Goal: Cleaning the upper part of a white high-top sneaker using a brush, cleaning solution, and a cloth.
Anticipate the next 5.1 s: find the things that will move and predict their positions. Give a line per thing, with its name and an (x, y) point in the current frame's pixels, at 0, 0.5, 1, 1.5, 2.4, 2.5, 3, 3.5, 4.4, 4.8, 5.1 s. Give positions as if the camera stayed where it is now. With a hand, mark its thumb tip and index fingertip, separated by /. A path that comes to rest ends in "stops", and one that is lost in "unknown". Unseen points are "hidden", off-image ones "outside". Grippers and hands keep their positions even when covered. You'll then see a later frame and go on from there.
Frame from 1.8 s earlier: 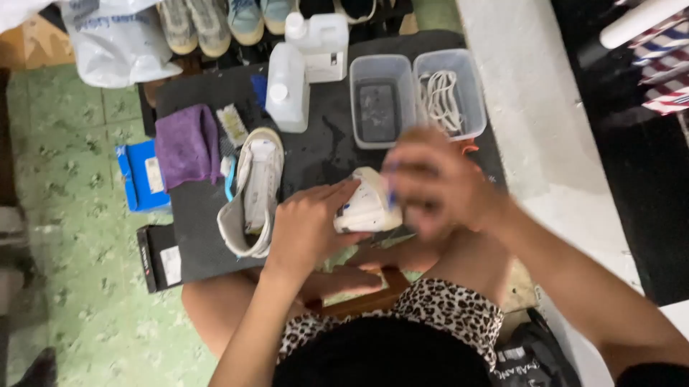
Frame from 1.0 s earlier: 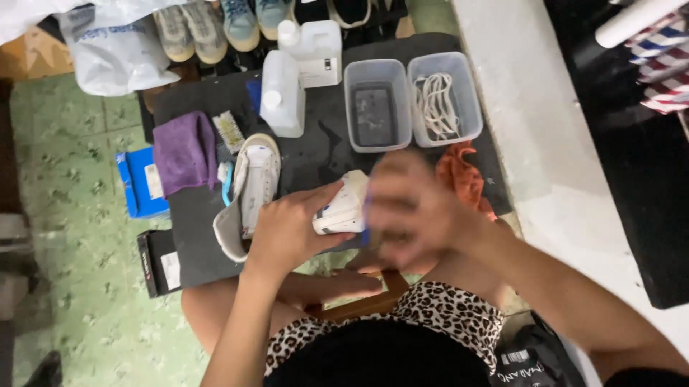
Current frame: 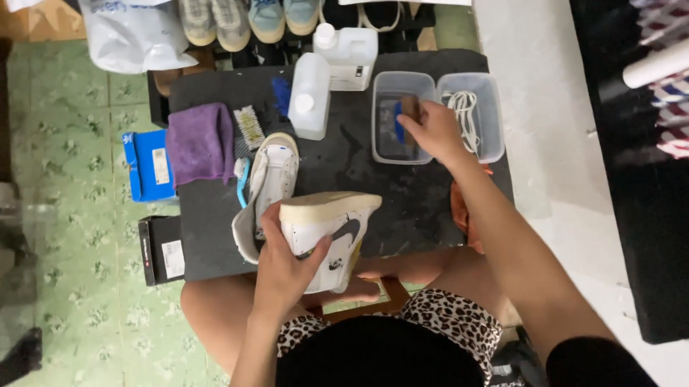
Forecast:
white high-top sneaker with dark swoosh: (326, 234) (331, 233) (345, 232) (350, 233) (351, 228) stops
wooden brush with blue bristles: (406, 118) (397, 118) (407, 102) (411, 115) (463, 57) (461, 61) (484, 59) (436, 102) (395, 139) (386, 149) (386, 152)
left hand: (333, 234)/(280, 196) (345, 242)/(294, 195) (361, 239)/(315, 189) (365, 238)/(322, 191) (366, 235)/(328, 189) (365, 234)/(328, 189) (365, 235)/(328, 188) (372, 240)/(331, 187) (364, 229)/(317, 182) stops
right hand: (399, 116)/(417, 119) (390, 121)/(412, 109) (404, 115)/(412, 97) (408, 122)/(418, 113) (455, 72)/(479, 39) (452, 76)/(475, 46) (475, 73)/(504, 41) (422, 112)/(447, 93) (400, 141)/(387, 120) (376, 172)/(383, 142) (378, 165)/(390, 148)

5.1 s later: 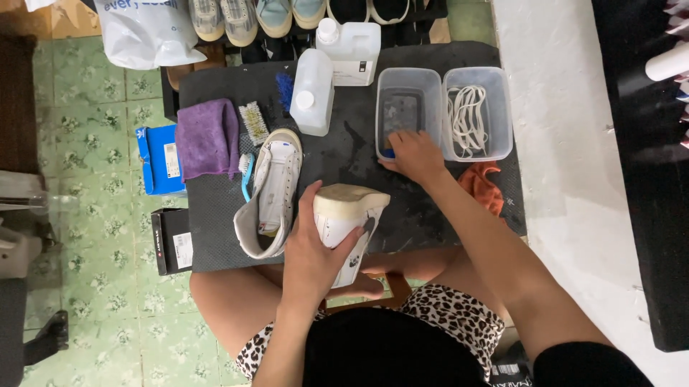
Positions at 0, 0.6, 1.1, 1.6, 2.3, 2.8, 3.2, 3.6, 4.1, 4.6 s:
white high-top sneaker with dark swoosh: (348, 225) (350, 229) (334, 234) (343, 230) (363, 248) (365, 248) (346, 247) (346, 250) (354, 251) (359, 235)
wooden brush with blue bristles: (391, 148) (392, 146) (470, 128) (484, 183) (379, 232) (400, 204) (374, 226) (361, 230) (380, 218) (363, 226)
left hand: (364, 227)/(319, 179) (366, 231)/(320, 182) (345, 228)/(293, 179) (342, 223)/(290, 184) (388, 261)/(344, 208) (376, 256)/(327, 208) (375, 264)/(308, 210) (371, 273)/(307, 219) (364, 271)/(313, 222) (303, 227)/(309, 217)
right hand: (383, 162)/(396, 144) (383, 162)/(400, 146) (476, 123)/(480, 103) (477, 190)/(490, 178) (375, 250)/(367, 211) (406, 207)/(401, 190) (373, 239)/(371, 213) (347, 269)/(344, 231) (370, 235)/(358, 208) (348, 242)/(342, 217)

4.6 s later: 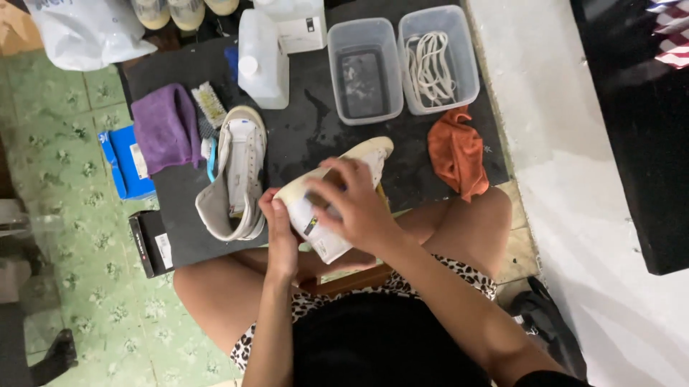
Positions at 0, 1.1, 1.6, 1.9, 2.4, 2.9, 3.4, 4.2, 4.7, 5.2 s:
white high-top sneaker with dark swoosh: (332, 202) (317, 184) (318, 177) (330, 173) (334, 182) (338, 180) (336, 181) (337, 181) (335, 183) (331, 181)
wooden brush with blue bristles: (327, 189) (328, 157) (322, 159) (320, 167) (343, 163) (353, 149) (352, 158) (345, 167) (354, 154) (348, 172)
left hand: (271, 201)/(278, 191) (324, 211)/(283, 156) (324, 217)/(279, 151) (330, 212)/(288, 143) (340, 216)/(288, 149) (347, 209)/(297, 146) (347, 211)/(290, 145) (342, 208)/(271, 162) (297, 191)/(287, 171) (283, 180)/(285, 167)
right hand: (315, 208)/(303, 182) (315, 171)/(308, 146) (310, 174)/(306, 149) (305, 182)/(301, 168) (327, 180)/(327, 154) (335, 161)/(338, 135) (336, 173)/(339, 147) (324, 179)/(320, 160) (336, 167)/(334, 146) (329, 189)/(323, 176)

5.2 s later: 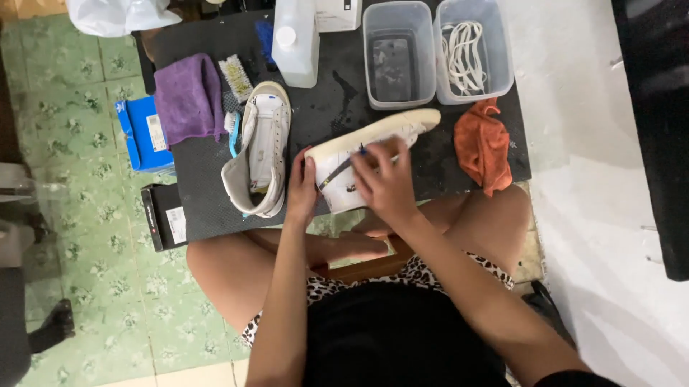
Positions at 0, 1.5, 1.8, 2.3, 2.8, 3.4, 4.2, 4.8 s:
white high-top sneaker with dark swoosh: (357, 163) (358, 158) (359, 157) (365, 153) (366, 151) (360, 159) (362, 158) (364, 153)
wooden brush with blue bristles: (377, 155) (372, 155) (374, 155) (359, 160) (345, 148) (381, 149) (400, 129) (367, 149)
left hand: (308, 158)/(309, 147) (344, 219)/(317, 207) (318, 183)/(300, 144) (332, 191)/(313, 149) (334, 187)/(311, 156) (331, 181)/(309, 155) (333, 189)/(318, 153) (331, 187)/(320, 153)
right hand: (355, 171)/(351, 156) (354, 171)/(352, 153) (357, 171)/(356, 150) (335, 179)/(332, 165) (322, 165)/(312, 150) (358, 164)/(354, 148) (369, 136)/(374, 114) (349, 169)/(339, 152)

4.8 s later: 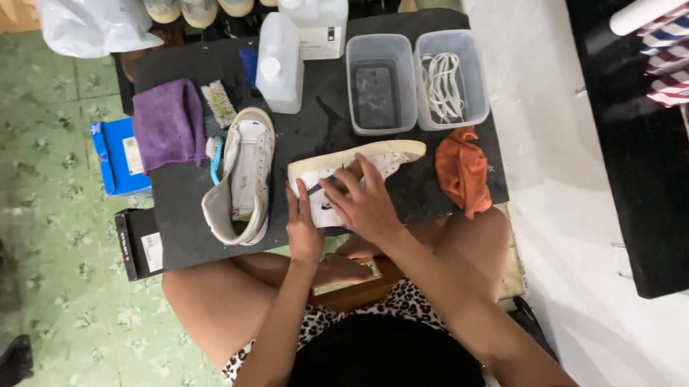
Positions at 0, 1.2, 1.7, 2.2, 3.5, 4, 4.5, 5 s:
wooden brush with blue bristles: (347, 177) (415, 153) (409, 156) (407, 153) (384, 148) (374, 163) (361, 186) (389, 169)
right hand: (330, 197)/(320, 181) (390, 161)/(395, 140) (382, 175)/(380, 162) (364, 175)/(363, 160) (338, 163)/(334, 143) (350, 173)/(349, 165) (352, 196)/(342, 182) (377, 180)/(377, 167)

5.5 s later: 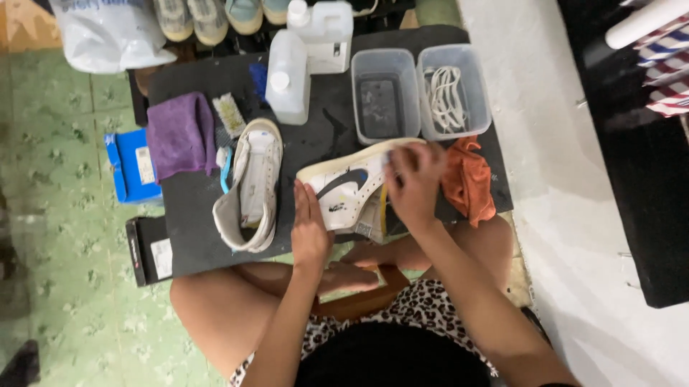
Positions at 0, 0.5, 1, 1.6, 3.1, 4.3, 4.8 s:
wooden brush with blue bristles: (409, 160) (394, 160) (375, 166) (395, 164) (407, 173) (341, 205) (349, 202)
right hand: (381, 174)/(383, 156) (359, 180)/(360, 165) (356, 169)/(356, 150) (361, 182)/(362, 167) (390, 175)/(392, 157) (335, 224)/(327, 210) (340, 221)/(331, 202)

